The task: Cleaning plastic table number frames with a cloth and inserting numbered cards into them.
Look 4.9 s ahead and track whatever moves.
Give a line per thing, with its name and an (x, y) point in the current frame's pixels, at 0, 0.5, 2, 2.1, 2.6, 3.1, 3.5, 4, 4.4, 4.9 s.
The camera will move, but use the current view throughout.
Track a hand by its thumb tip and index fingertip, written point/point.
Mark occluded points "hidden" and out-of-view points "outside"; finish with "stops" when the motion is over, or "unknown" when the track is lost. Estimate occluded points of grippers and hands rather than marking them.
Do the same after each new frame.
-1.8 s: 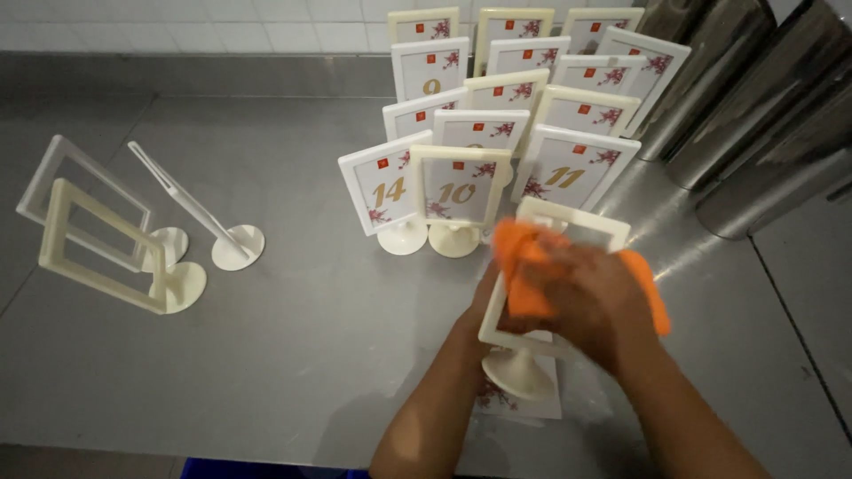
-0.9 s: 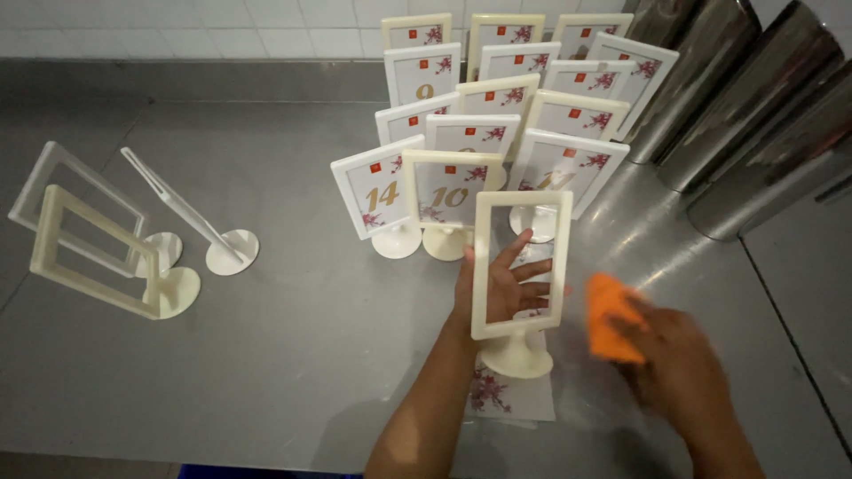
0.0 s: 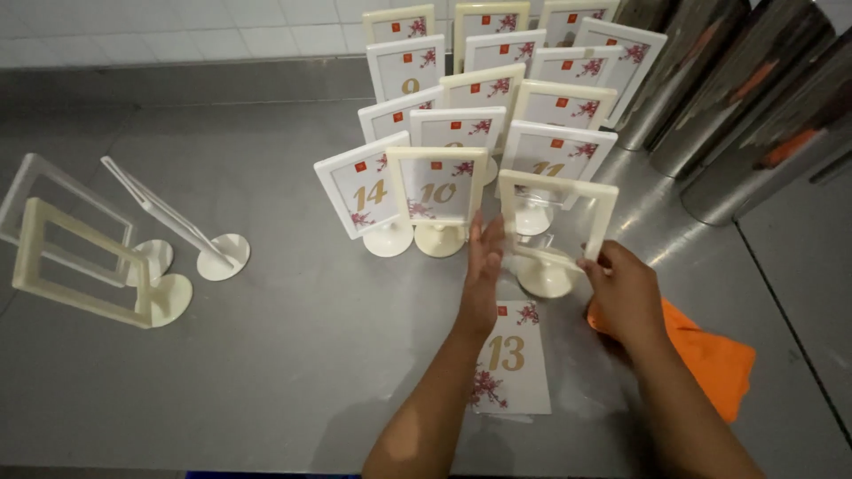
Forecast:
orange cloth: (690, 357) (690, 357) (690, 357) (690, 357) (664, 324) (680, 333) stops
number 13 card: (507, 355) (507, 355) (529, 319) (531, 322) (519, 302) (489, 303) (491, 303) (464, 284) (496, 337) (501, 344)
left hand: (494, 254)/(478, 213) (474, 241)/(449, 223) (511, 288)/(537, 297) (510, 288)/(541, 298) (503, 289)/(511, 288) (481, 285)/(481, 265) (482, 283)/(480, 253) (443, 259)/(436, 230) (497, 305)/(490, 272) (511, 285)/(527, 280)
right hand: (577, 259)/(584, 251) (569, 257)/(594, 247) (561, 284)/(567, 284) (566, 284)/(569, 280) (613, 350)/(623, 292) (515, 389)/(518, 313) (517, 418)/(526, 320) (547, 361)/(571, 288) (540, 361)/(569, 276) (552, 348)/(569, 278)

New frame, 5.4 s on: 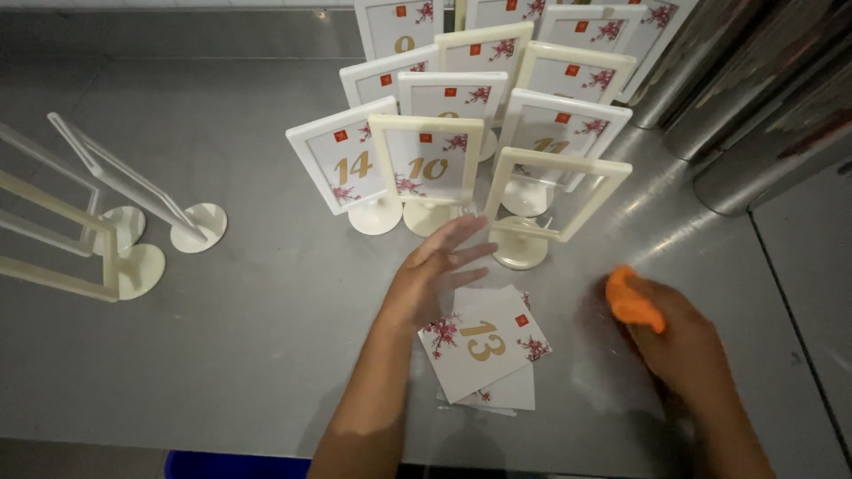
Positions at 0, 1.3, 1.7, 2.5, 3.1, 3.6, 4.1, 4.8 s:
orange cloth: (636, 303) (540, 259) (531, 263) (490, 318) (546, 263) (535, 270) (518, 282) (501, 314)
clear plastic sheet: (453, 262) hidden (490, 276) (463, 273) hidden hidden hidden (489, 281)
left hand: (459, 247)/(477, 219) (474, 261)/(535, 268) (463, 249)/(522, 237) (413, 234)/(477, 214) (468, 250)/(532, 250) (478, 257)/(536, 271) (471, 248)/(534, 253) (461, 243)/(512, 238)
right hand: (646, 329)/(632, 280) (535, 307)/(538, 258) (541, 307)/(530, 260) (508, 348)/(482, 325) (544, 302)/(544, 264) (537, 311)/(530, 269) (527, 321)/(515, 276) (527, 354)/(498, 316)

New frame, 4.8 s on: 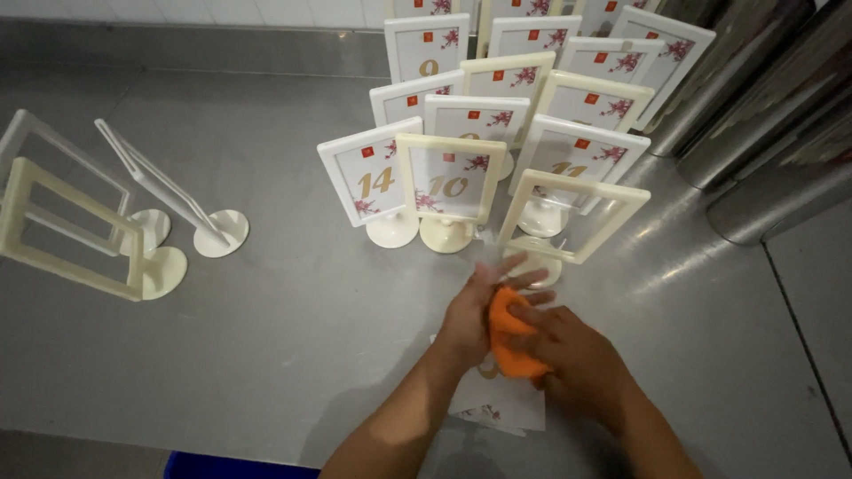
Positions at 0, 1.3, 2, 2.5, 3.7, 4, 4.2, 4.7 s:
orange cloth: (515, 333) (638, 360) (626, 326) (539, 282) (497, 312) (530, 285) (494, 331) (503, 334)
clear plastic sheet: (503, 299) (508, 316) (506, 300) hidden (486, 288) (493, 297) (491, 290) (482, 290)
left hand: (478, 261)/(527, 259) (485, 278)/(547, 269) (470, 264)/(527, 250) (473, 273)/(546, 282) (448, 260)/(509, 246) (451, 256)/(516, 241) (446, 256)/(508, 240) (431, 254)/(496, 233)
right hand: (538, 374)/(510, 334) (491, 391)/(500, 329) (630, 323)/(631, 285) (530, 312)/(517, 290) (501, 355)/(490, 321) (539, 328)/(517, 295) (511, 361)/(486, 344) (521, 362)/(494, 349)

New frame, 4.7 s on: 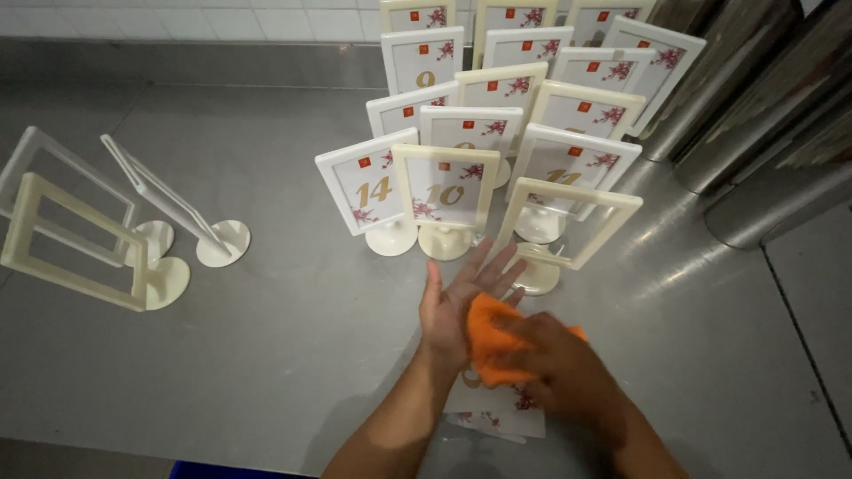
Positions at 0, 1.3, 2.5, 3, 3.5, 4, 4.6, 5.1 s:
empty cream plastic frame stand: (564, 230) (564, 230) (561, 231) (491, 201) (455, 252) (466, 264) (472, 265) (474, 267)
orange cloth: (501, 339) (513, 321) (612, 333) stops
clear plastic sheet: (479, 295) hidden hidden (640, 277) (635, 296) (620, 260) (601, 271) (603, 271)
left hand: (429, 260)/(493, 239) (482, 272)/(516, 259) (518, 243)/(520, 229) (443, 224)/(445, 212) (407, 245)/(403, 249) (430, 253)/(420, 255) (434, 253)/(426, 254) (439, 256)/(429, 257)
right hand: (520, 366)/(492, 354) (529, 364)/(507, 325) (600, 311)/(589, 308) (624, 310)/(620, 305) (627, 305)/(629, 304) (638, 268)/(639, 263) (622, 269)/(623, 266) (626, 272)/(628, 266)

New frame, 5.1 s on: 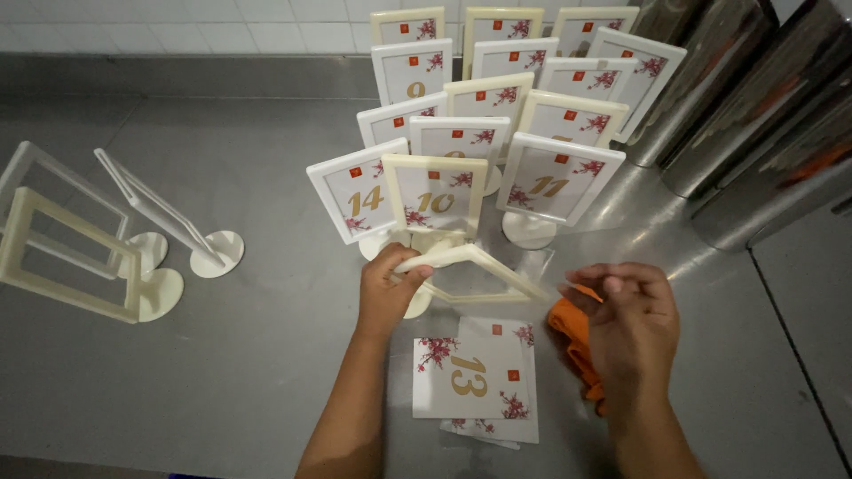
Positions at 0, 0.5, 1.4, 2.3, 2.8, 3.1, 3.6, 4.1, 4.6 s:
empty cream plastic frame stand: (466, 274) (470, 274) (482, 276) (494, 264) (482, 264) (506, 263) (501, 260) (577, 234) (582, 233)
clear plastic sheet: (592, 277) (570, 282) hidden hidden hidden hidden hidden hidden hidden
left hand: (432, 264)/(423, 265) (436, 266)/(428, 268) (455, 270)/(438, 270) (462, 262)/(456, 265) (449, 281)/(451, 272) (465, 286)/(465, 268) (461, 286)/(450, 271) (527, 280)/(516, 246) (478, 391)/(470, 321)
right hand: (615, 277)/(617, 271) (594, 285)/(587, 281) (570, 287)/(629, 254) (505, 270)/(510, 263) (497, 292)/(496, 281) (520, 287)/(519, 279) (522, 284)/(524, 276) (587, 258)/(590, 254) (532, 340)/(559, 284)

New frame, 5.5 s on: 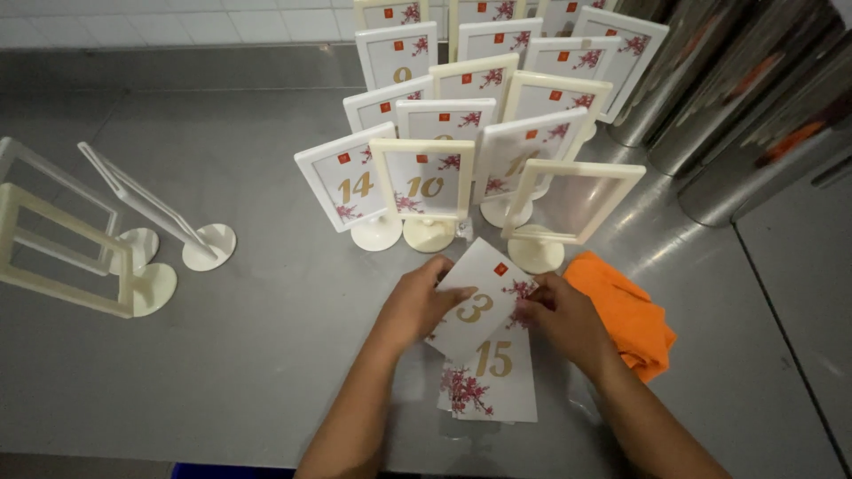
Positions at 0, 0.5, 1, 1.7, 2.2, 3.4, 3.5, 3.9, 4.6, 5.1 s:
orange cloth: (622, 313) (622, 313) (622, 313) (613, 310) (486, 272) (483, 305) (502, 285) (480, 316) (516, 278) (522, 272)
number 13 card: (478, 303) (464, 278) (504, 286) (498, 282) (497, 286) (498, 279) (491, 276) (477, 269) (500, 283) (517, 290)
left hand: (475, 296)/(461, 286) (452, 269)/(451, 268) (500, 279)/(513, 279) (451, 259)/(504, 250) (454, 269)/(503, 271) (450, 262)/(504, 258) (449, 262)/(500, 254) (431, 260)/(485, 249) (456, 267)/(511, 257) (471, 270)/(522, 275)
right hand: (515, 304)/(518, 289) (525, 319)/(533, 294) (535, 295)/(550, 257) (616, 306)/(608, 265) (499, 304)/(489, 284) (495, 335)/(479, 310) (504, 322)/(496, 291) (499, 355)/(478, 318) (518, 318)/(512, 286) (526, 309)/(524, 272)

